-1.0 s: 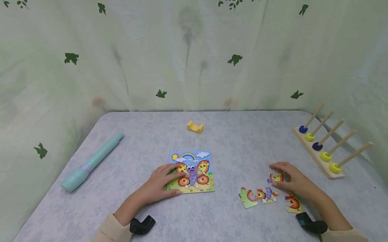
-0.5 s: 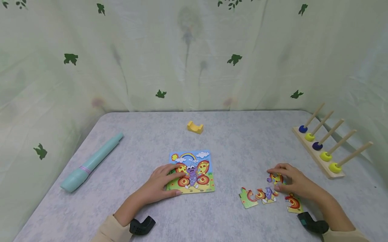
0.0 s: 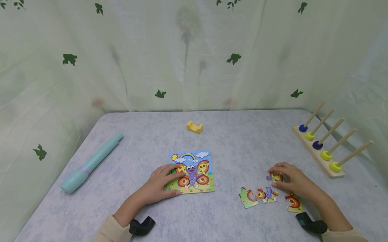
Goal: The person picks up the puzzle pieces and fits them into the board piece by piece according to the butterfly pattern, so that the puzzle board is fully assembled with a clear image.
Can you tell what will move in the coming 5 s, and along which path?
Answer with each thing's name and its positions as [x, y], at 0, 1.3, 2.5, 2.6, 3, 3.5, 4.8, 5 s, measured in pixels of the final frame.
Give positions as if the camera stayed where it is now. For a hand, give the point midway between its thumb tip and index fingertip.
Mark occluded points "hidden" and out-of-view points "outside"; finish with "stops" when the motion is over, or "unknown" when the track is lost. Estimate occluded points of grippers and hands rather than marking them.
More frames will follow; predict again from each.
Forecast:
puzzle piece with yellow upper wing: [276, 177] [212, 164] [203, 168] stops
left hand: [178, 182] [178, 182] [187, 179] stops
right hand: [263, 177] [201, 164] [189, 170] [190, 170] [192, 169] [193, 170] [208, 162] [221, 169]

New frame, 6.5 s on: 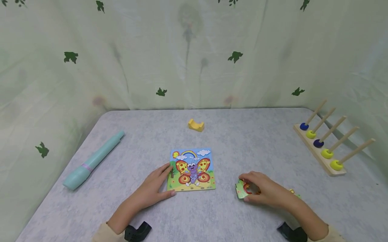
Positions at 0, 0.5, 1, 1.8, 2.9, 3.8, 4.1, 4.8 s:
green puzzle piece with wing edge: [244, 189] [210, 178] [186, 179] [179, 180] stops
right hand: [234, 188] [202, 176] [178, 177] [173, 178] [215, 172] [257, 186] [255, 188] [253, 189]

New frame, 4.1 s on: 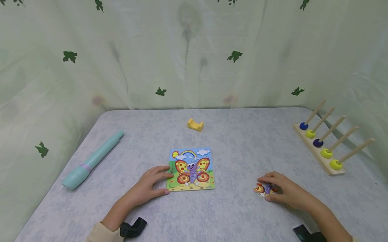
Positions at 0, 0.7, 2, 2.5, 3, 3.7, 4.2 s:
puzzle piece with purple butterfly body: [266, 190] [262, 187] [210, 174] [194, 179] stops
right hand: [254, 188] [253, 188] [202, 174] [184, 180] [182, 181] [213, 170] [270, 177]

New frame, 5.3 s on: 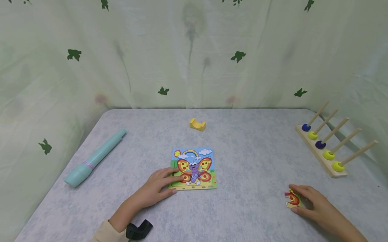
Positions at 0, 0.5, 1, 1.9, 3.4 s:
puzzle piece with red lower wing: [294, 200] [293, 198] [271, 185] [208, 177] [206, 178]
left hand: [175, 184] [175, 184] [175, 184] [175, 184] [191, 186]
right hand: [283, 197] [282, 197] [260, 183] [200, 175] [198, 176]

